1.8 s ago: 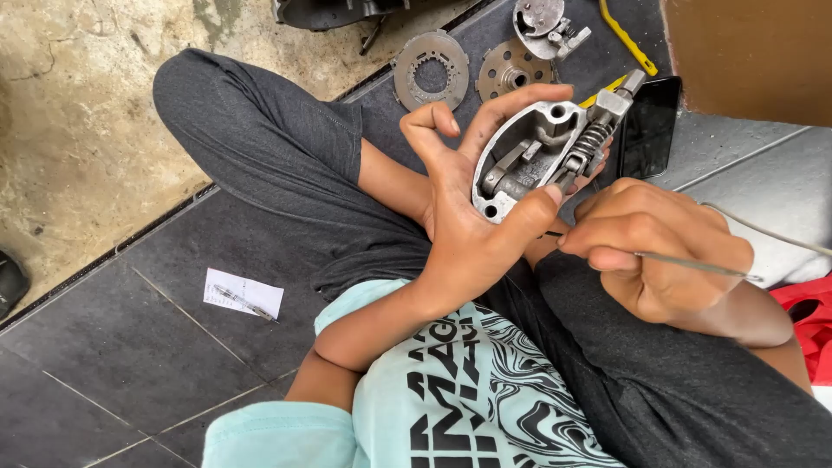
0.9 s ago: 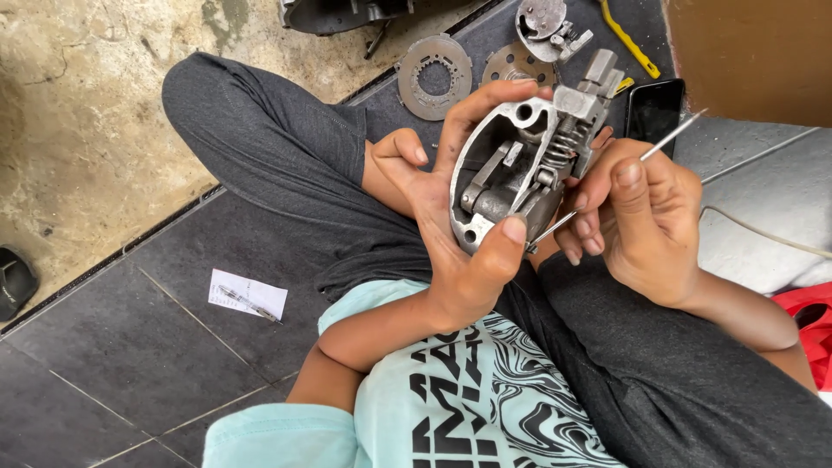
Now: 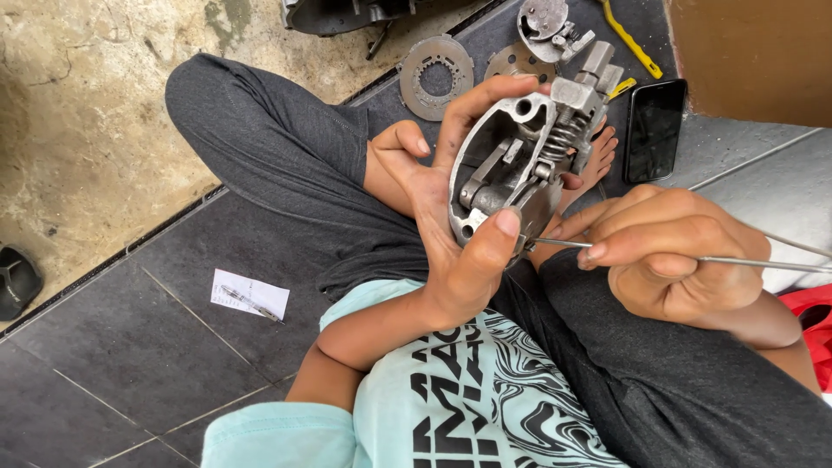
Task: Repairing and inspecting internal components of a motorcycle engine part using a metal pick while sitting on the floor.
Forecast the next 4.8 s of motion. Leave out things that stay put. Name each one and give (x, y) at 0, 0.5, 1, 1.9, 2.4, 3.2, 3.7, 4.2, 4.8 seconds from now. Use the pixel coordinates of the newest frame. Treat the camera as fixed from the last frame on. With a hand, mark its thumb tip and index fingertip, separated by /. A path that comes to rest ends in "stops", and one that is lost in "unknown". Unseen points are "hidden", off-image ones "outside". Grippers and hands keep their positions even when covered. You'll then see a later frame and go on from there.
metal gear selector housing with spring: (523, 166) (527, 166) (520, 177) (496, 154) (508, 159) (367, 102) (353, 101) (370, 104) (378, 109)
thin metal pick: (689, 257) (659, 285) (650, 203) (630, 238) (695, 189) (488, 59) (481, 51) (476, 50) (484, 34)
left hand: (512, 216)/(435, 159) (551, 219)/(457, 132) (531, 224)/(435, 149) (454, 202)/(406, 113) (462, 201)/(437, 108) (318, 136)/(293, 80) (314, 133)/(286, 90) (332, 134)/(305, 92) (339, 135)/(316, 93)
right hand: (655, 261)/(620, 241) (569, 265)/(572, 252) (618, 208)/(579, 232) (624, 252)/(580, 239) (724, 192)/(670, 190) (469, 59)/(454, 60) (461, 55)/(454, 43) (454, 52)/(460, 50) (468, 34)/(462, 33)

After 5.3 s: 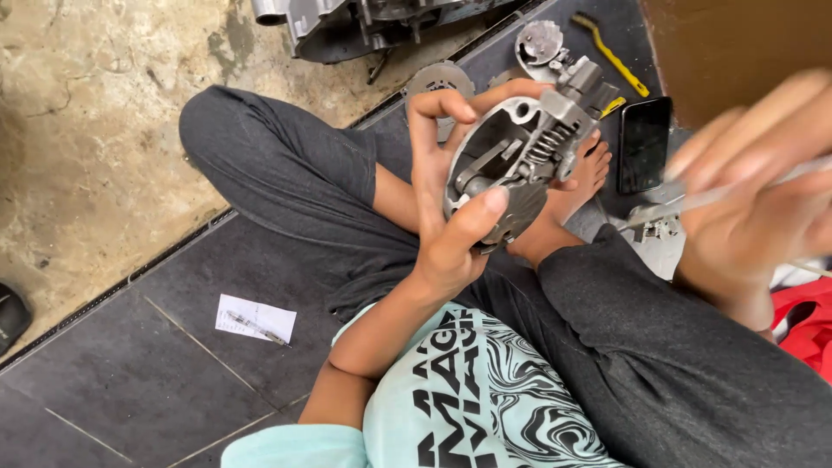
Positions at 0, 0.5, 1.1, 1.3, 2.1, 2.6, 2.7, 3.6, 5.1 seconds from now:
metal gear selector housing with spring: (517, 162) (534, 159) (515, 150) (505, 148) (493, 153) (503, 172) (511, 175) (505, 179) (518, 165)
thin metal pick: (728, 192) (658, 215) (560, 236) (603, 206) (593, 199) (574, 260) (586, 274) (646, 275) (657, 249)
left hand: (502, 202)/(470, 122) (513, 196)/(487, 114) (521, 189)/(471, 119) (519, 184)/(456, 116) (472, 186)/(427, 132) (451, 192)/(439, 150) (459, 194)/(442, 151) (520, 226)/(442, 161) (504, 196)/(460, 145)
right hand: (826, 179)/(743, 166) (611, 216)/(693, 202) (557, 234)/(601, 261) (553, 211)/(608, 199) (565, 202)/(629, 179) (568, 277)/(570, 254) (572, 281)/(577, 263) (639, 278)/(610, 265) (620, 235)/(688, 233)

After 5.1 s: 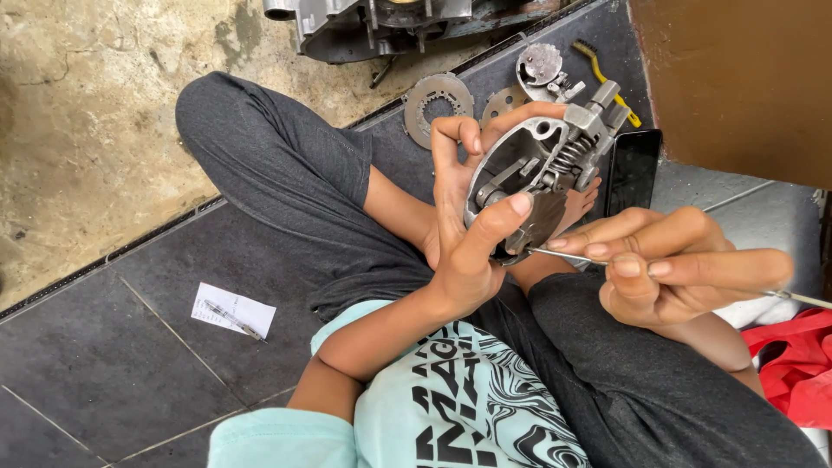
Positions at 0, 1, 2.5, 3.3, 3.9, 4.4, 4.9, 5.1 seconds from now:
metal gear selector housing with spring: (536, 179) (549, 192) (546, 195) (538, 185) (530, 179) (533, 183) (554, 201) (562, 201)
thin metal pick: (663, 273) (663, 254) (679, 264) (630, 291) (610, 300) (621, 289) (633, 241) (676, 243)
left hand: (519, 208)/(479, 153) (508, 188)/(501, 152) (507, 187)/(499, 156) (508, 188)/(482, 152) (494, 191)/(469, 157) (491, 194)/(475, 161) (532, 214)/(506, 157) (526, 190)/(521, 155)
right hand: (628, 257)/(695, 260) (652, 256)/(701, 244) (640, 236)/(715, 248) (588, 283)/(578, 266) (576, 289)/(609, 299) (598, 292)/(580, 267) (614, 252)/(657, 229) (652, 237)/(705, 229)

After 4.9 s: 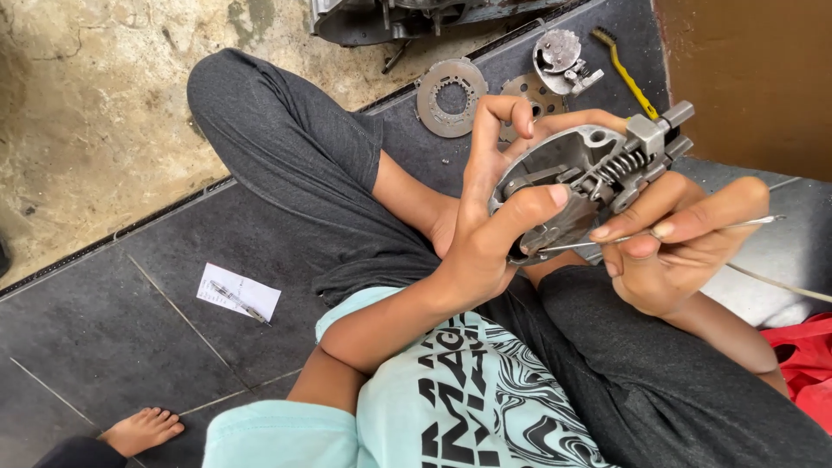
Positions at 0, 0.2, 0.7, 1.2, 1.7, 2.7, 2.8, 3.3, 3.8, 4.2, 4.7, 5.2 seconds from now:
metal gear selector housing with spring: (576, 189) (583, 189) (596, 203) (585, 190) (577, 185) (570, 200) (564, 195) (559, 177) (560, 167) (549, 158) (560, 171) (561, 180)
thin metal pick: (657, 234) (704, 237) (708, 238) (713, 210) (711, 208) (662, 151) (663, 160) (619, 224) (591, 245) (575, 239) (684, 209) (681, 202)
left hand: (552, 202)/(526, 141) (545, 177)/(540, 140) (569, 155)/(599, 150) (563, 146)/(575, 147) (567, 144)/(597, 134) (550, 152)/(576, 162) (547, 147)/(573, 161) (530, 134)/(574, 142) (532, 136)/(558, 141) (527, 136)/(545, 136) (528, 129)/(568, 136) (539, 141)/(567, 151)
right hand: (636, 245)/(682, 222) (677, 230)/(736, 223) (669, 223)/(707, 226) (682, 191)/(699, 177) (668, 187)/(681, 175) (620, 157)/(677, 142) (621, 160)/(680, 149) (574, 210)/(622, 223) (565, 206)/(583, 243) (554, 201)/(554, 212) (657, 204)/(707, 187) (636, 191)/(693, 183)

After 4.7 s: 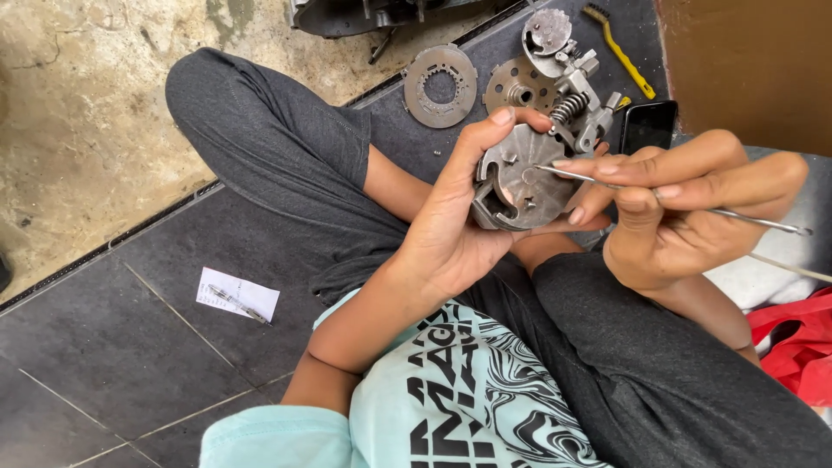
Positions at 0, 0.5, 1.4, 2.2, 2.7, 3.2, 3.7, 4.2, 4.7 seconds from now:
metal gear selector housing with spring: (536, 162) (538, 172) (542, 192) (518, 171) (501, 151) (503, 143) (499, 147) (513, 159) (517, 164)
thin metal pick: (666, 198) (663, 190) (625, 128) (588, 144) (570, 166) (543, 228) (574, 137) (597, 173) (634, 202)
left hand: (499, 120)/(543, 126) (512, 132)/(544, 141) (523, 149)/(541, 162) (494, 137)/(517, 143) (463, 123)/(494, 116) (479, 125)/(500, 123) (471, 125)/(491, 124) (477, 126)/(509, 130) (483, 129)/(515, 131)
right hand: (637, 194)/(690, 173) (617, 180)/(676, 168) (578, 151)/(620, 128) (566, 152)/(599, 143) (550, 166)/(593, 163) (510, 209)/(528, 223) (557, 137)/(582, 128) (567, 177)/(610, 165) (571, 189)/(613, 181)

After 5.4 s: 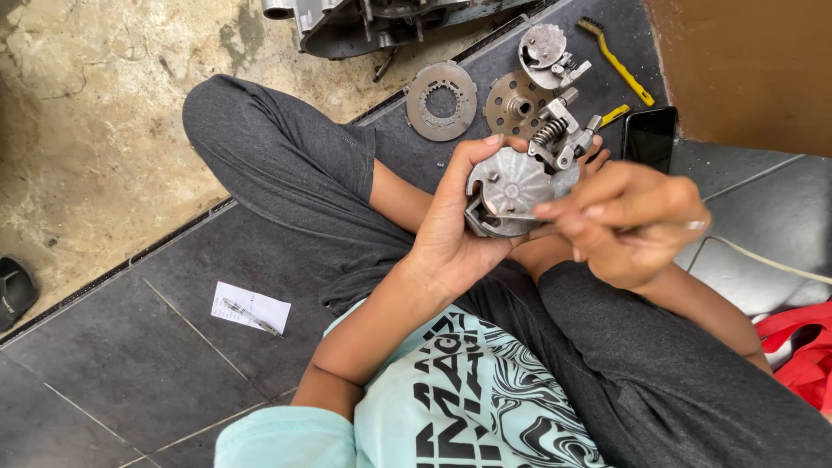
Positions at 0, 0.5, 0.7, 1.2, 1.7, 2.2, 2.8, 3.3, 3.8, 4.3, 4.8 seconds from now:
metal gear selector housing with spring: (520, 177) (529, 180) (531, 183) (517, 168) (511, 169) (544, 206) (538, 216) (538, 208) (540, 220) (517, 197) (519, 198)
thin metal pick: (598, 221) (637, 183) (636, 183) (595, 207) (558, 305) (560, 320) (627, 258) (619, 155) (592, 135) (594, 128) (597, 138)
left hand: (488, 145)/(521, 148) (503, 146)/(534, 146) (508, 147)/(537, 147) (496, 155)/(516, 159) (493, 180)/(510, 175) (492, 195)/(540, 182) (503, 180)/(538, 199) (519, 171)/(534, 178) (527, 177)/(540, 184) (499, 156)/(521, 164) (504, 154)/(534, 162)
right hand: (567, 225)/(594, 218) (603, 166)/(650, 166) (596, 168)/(643, 168) (553, 193)/(580, 199) (519, 263)/(547, 295) (516, 297)/(551, 330) (560, 245)/(599, 243) (570, 181)/(615, 170) (565, 168)/(590, 156) (564, 144)/(601, 130) (556, 154)/(598, 139)

